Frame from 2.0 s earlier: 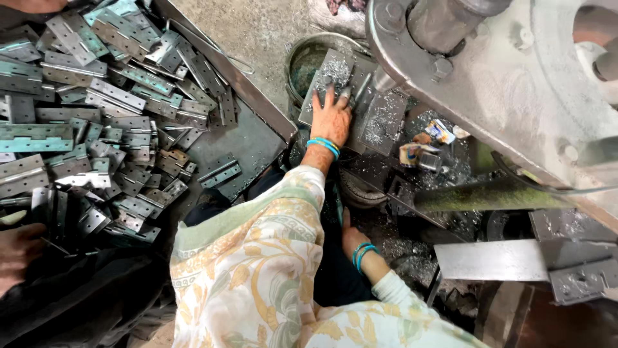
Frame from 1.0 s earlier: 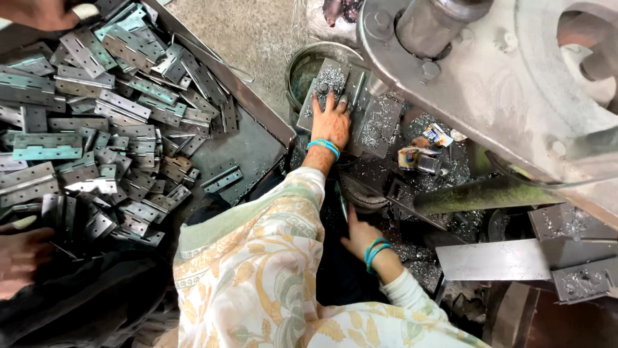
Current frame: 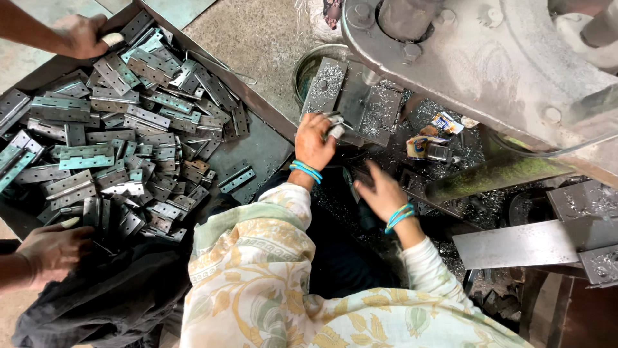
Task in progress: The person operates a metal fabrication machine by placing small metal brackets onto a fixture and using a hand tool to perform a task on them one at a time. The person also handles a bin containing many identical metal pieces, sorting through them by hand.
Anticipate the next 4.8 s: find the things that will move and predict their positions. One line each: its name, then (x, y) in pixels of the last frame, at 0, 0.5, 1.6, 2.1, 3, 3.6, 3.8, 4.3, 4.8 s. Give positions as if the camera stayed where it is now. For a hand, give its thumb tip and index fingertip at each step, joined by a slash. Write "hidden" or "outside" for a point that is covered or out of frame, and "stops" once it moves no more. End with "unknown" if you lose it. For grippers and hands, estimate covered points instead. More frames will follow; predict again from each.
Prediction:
steel butt hinge: (337, 123) (362, 123) (349, 107) (352, 103) (354, 88) (352, 84) (354, 78) (353, 89) (353, 89)
steel butt hinge: (236, 178) (236, 178) (236, 178) (236, 178) (236, 178) (236, 178) (236, 178) (236, 178) (230, 158)
machine lever with dark handle: (351, 187) (351, 187) (351, 201) (357, 202) (349, 205) (347, 203) (349, 203) (349, 201) (345, 199)
left hand: (334, 135)/(334, 120) (333, 125)/(331, 107) (343, 132)/(343, 123) (344, 127)/(345, 120) (346, 118)/(347, 109) (352, 113)/(348, 104) (350, 111)/(346, 103) (244, 155)/(242, 143) (244, 163)/(244, 156)
right hand: (353, 185)/(366, 160) (381, 136)/(389, 121) (356, 234)/(364, 205) (360, 224)/(373, 190) (362, 242)/(360, 209) (351, 236)/(360, 206) (355, 238)/(361, 211) (353, 214)/(363, 187) (352, 214)/(361, 187)

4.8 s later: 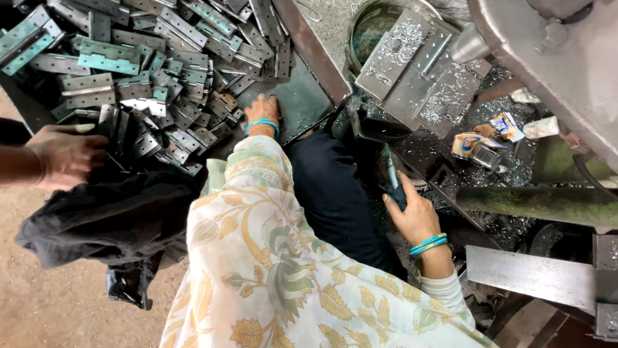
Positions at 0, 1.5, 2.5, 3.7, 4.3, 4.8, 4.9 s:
steel butt hinge: (263, 102) (429, 71) (430, 58) (423, 58) (426, 55) stops
machine lever with dark handle: (393, 184) (401, 184) (390, 185) (384, 179) (374, 185) stops
left hand: (271, 110)/(273, 102) (394, 108)/(393, 102) (394, 98)/(395, 94) (400, 89)/(401, 83) stops
right hand: (386, 197)/(402, 171) (384, 194)/(401, 167) (379, 203)/(400, 175) (373, 202)/(392, 172) (367, 209)/(380, 182) (371, 213)/(379, 186) (376, 216)/(381, 187)

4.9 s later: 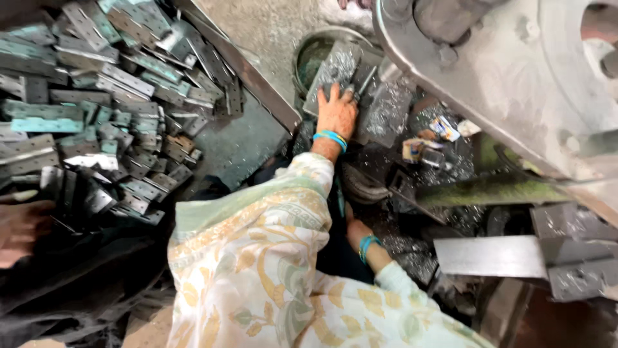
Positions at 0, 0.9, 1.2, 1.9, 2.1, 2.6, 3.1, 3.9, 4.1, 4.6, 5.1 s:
steel butt hinge: (365, 80) (366, 69) (362, 89) (352, 114) (348, 122) (356, 115) (356, 100) (356, 93) (358, 97) (361, 85) (365, 83)
machine lever with dark handle: (342, 205) (337, 203) (351, 199) (350, 191) (349, 198) (349, 198) (353, 196) (349, 198) (341, 205) (348, 200) (352, 202)
left hand: (349, 107)/(350, 100) (351, 101)/(352, 91) (351, 115)/(349, 106) (345, 129)/(347, 120) (342, 131)/(343, 116) (336, 114)/(332, 94) (345, 124)/(345, 116) (348, 121)/(344, 117) (346, 120)/(346, 111) (351, 110)/(350, 102) (353, 106)/(352, 102)
right hand: (348, 232)/(348, 203) (345, 226)/(345, 200) (343, 213)/(355, 190) (348, 204)/(361, 197) (367, 174)/(378, 152) (366, 140)/(368, 130) (352, 202)/(366, 190) (347, 220)/(360, 203) (348, 223)/(350, 202) (347, 224)/(357, 199) (350, 222)/(360, 200)

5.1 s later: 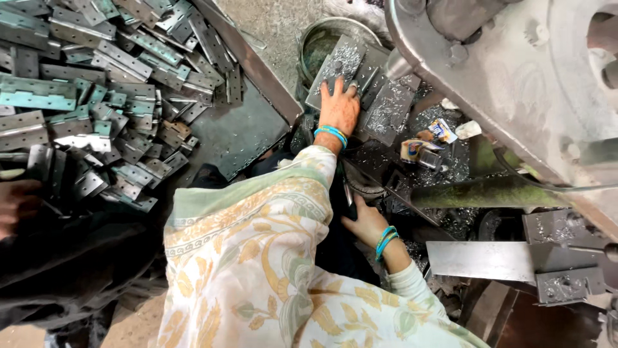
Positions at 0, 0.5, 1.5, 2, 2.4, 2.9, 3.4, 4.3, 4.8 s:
steel butt hinge: (367, 82) (371, 72) (364, 69) (364, 69) (364, 69) (364, 69) (364, 69) hidden hidden
steel butt hinge: hidden hidden hidden hidden (194, 76) (193, 67) (305, 79) (359, 78) (365, 71)
machine lever with dark handle: (349, 199) (341, 197) (346, 191) (344, 190) (341, 185) (343, 183) (346, 188) (347, 189) (345, 193)
left hand: (353, 105)/(352, 100) (353, 100)/(353, 92) (327, 95)/(323, 79) (199, 108)/(189, 96) (216, 90)/(210, 80) (205, 81)/(204, 77) (295, 108)/(305, 90) (343, 114)/(342, 107) (345, 112)/(344, 107)
right hand: (345, 219)/(355, 198) (340, 213)/(343, 195) (342, 207)/(355, 182) (343, 203)/(352, 178) (343, 202)/(351, 174) (342, 200)/(348, 172) (336, 200)/(346, 172) (339, 204)/(356, 173) (339, 214)/(352, 184)

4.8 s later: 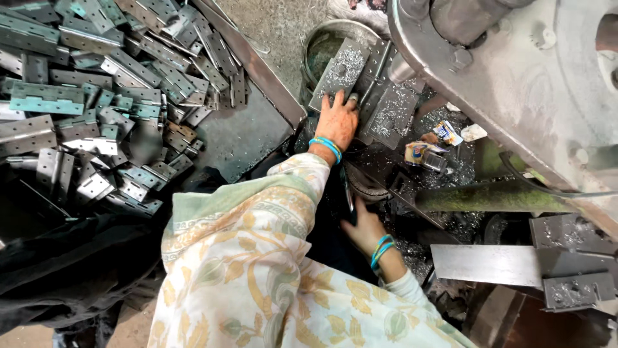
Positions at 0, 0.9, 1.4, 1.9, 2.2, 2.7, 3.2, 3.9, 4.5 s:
steel butt hinge: (372, 79) (369, 87) (368, 89) (373, 86) (374, 79) (385, 75) (359, 94) (352, 111) (381, 115)
machine lever with dark handle: (350, 201) (348, 206) (351, 201) (342, 211) (352, 199) (347, 206) (344, 193) (347, 189) (351, 201)
left hand: (351, 119)/(350, 115) (355, 112)/(355, 107) (360, 121)/(358, 116) (355, 111)/(355, 103) (359, 115)/(357, 105) (369, 107)/(371, 99) (348, 126)/(343, 122) (350, 129)/(352, 117) (354, 107)/(355, 89)
right hand: (344, 222)/(357, 193) (340, 222)/(356, 193) (343, 217)/(359, 185) (338, 227)/(349, 199) (348, 217)/(360, 189) (337, 224)/(351, 200) (339, 204)/(349, 183) (341, 203)/(352, 191) (396, 136)/(407, 127)

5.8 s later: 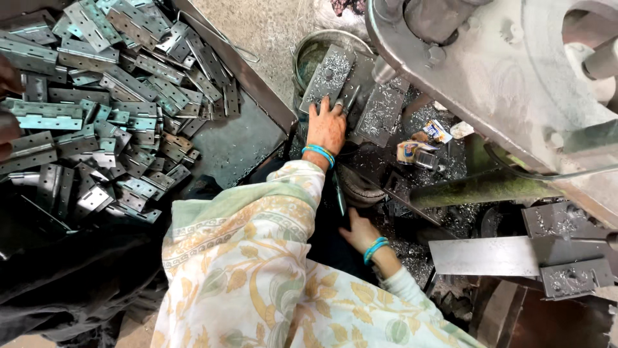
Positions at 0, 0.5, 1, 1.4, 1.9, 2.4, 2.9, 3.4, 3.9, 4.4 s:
steel butt hinge: (351, 100) (356, 95) (359, 91) (360, 89) (362, 85) (363, 84) (364, 83) stops
left hand: (341, 124)/(341, 116) (343, 118)/(343, 112) (347, 116)/(348, 110) (347, 114)/(348, 107) (357, 121)/(352, 103) (356, 129)/(350, 111) (355, 123)/(346, 108) (353, 121)/(351, 109) (357, 118)/(349, 104) (356, 116)/(351, 107)
right hand: (339, 228)/(349, 215) (338, 234)/(344, 214) (340, 219)/(353, 200) (340, 219)/(356, 203) (341, 226)/(352, 208) (338, 228)/(348, 207) (348, 222)/(356, 201) (348, 222)/(359, 208) (341, 229)/(348, 211) (339, 234)/(348, 215)

